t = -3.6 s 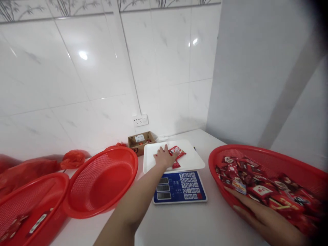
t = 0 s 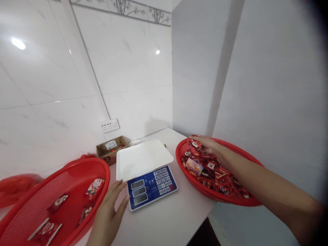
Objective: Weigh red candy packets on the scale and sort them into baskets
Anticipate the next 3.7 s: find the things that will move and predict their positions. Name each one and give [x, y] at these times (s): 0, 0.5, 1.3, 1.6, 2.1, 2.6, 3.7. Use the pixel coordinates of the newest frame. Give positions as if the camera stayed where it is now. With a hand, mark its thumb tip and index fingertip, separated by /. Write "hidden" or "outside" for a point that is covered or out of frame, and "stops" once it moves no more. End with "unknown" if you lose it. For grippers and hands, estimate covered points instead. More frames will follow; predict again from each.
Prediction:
bunch of small red candy packets: [196, 144] [145, 153] [145, 160] [145, 162] [144, 162] [138, 167] [143, 157]
orange-red candy packet: hidden [145, 158] [129, 172] stops
left hand: [127, 196]/[126, 183] [135, 213]/[137, 198] [135, 219]/[137, 203] [133, 220]/[136, 204] [133, 221]/[135, 205] [134, 222]/[137, 206] [136, 228]/[139, 211]
right hand: [188, 137]/[186, 138] [141, 146]/[143, 145] [145, 145]/[147, 147] [144, 145]/[147, 149] [142, 149]/[141, 148] [139, 170]/[137, 158] [133, 177]/[129, 171]

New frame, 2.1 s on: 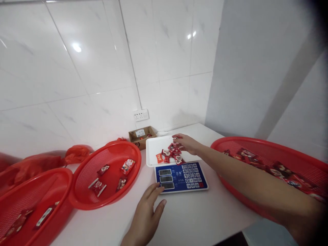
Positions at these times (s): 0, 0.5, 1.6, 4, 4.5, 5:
bunch of small red candy packets: [173, 152] [167, 156] [172, 147] [175, 148] stops
orange-red candy packet: [159, 158] [159, 158] [159, 158] [159, 158] [166, 153] [188, 184]
left hand: [162, 200]/[165, 188] [164, 202]/[166, 190] [165, 207]/[168, 195] [170, 223]/[173, 214] [167, 157]/[167, 152] [186, 189]/[186, 183]
right hand: [172, 139]/[171, 139] [168, 158]/[165, 147] [161, 163]/[157, 158] [229, 194]/[221, 173] [230, 193]/[222, 173] [233, 190]/[226, 177]

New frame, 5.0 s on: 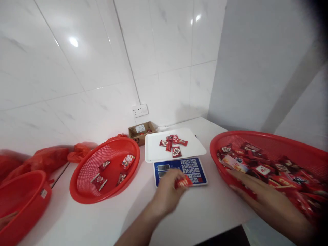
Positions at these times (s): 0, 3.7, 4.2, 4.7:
red plastic basket: [22, 205] [22, 205] [83, 189] [114, 181]
red plastic basket: [106, 170] hidden [22, 214] [22, 214]
bunch of red candy packets: [112, 172] hidden [51, 194] [51, 194]
right hand: [231, 187]/[225, 173] [216, 179]/[214, 161] unknown

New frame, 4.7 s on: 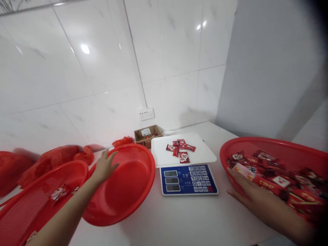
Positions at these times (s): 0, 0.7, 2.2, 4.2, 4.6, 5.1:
bunch of small red candy packets: [180, 149] [183, 147] [122, 189] stops
pale pink snack packet: [244, 172] [244, 172] [244, 172] hidden [184, 154] [173, 156]
small dark red candy packet: hidden hidden hidden hidden [175, 155] [159, 150]
left hand: [118, 163]/[118, 153] [181, 146]/[178, 141] [152, 199]/[149, 180] [150, 181]/[148, 167] [181, 152]/[178, 147] [161, 148]/[160, 146]
right hand: [229, 189]/[226, 169] [231, 193]/[225, 172] [176, 146]/[177, 146] unknown

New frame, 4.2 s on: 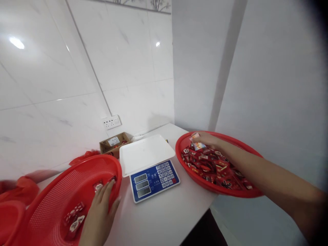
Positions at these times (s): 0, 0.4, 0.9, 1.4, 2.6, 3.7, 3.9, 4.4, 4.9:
pale pink snack packet: hidden [148, 157] [140, 161] stops
small dark red candy packet: hidden [140, 160] [127, 159] [133, 160] stops
long red candy packet: hidden hidden [149, 148] [152, 153] [147, 155] stops
handful of red candy packets: hidden hidden hidden hidden [194, 154] [157, 147] [154, 154] [157, 224] [151, 224]
small red and white candy packet: hidden hidden hidden hidden hidden hidden hidden [144, 209] [141, 186]
left hand: [117, 196]/[115, 181] [145, 156]/[143, 152] [128, 156]/[128, 154] [131, 154]/[130, 153] [126, 217]/[131, 214] [120, 228]/[126, 226] [125, 222]/[131, 210] [150, 209]/[141, 195] [146, 213]/[136, 200]

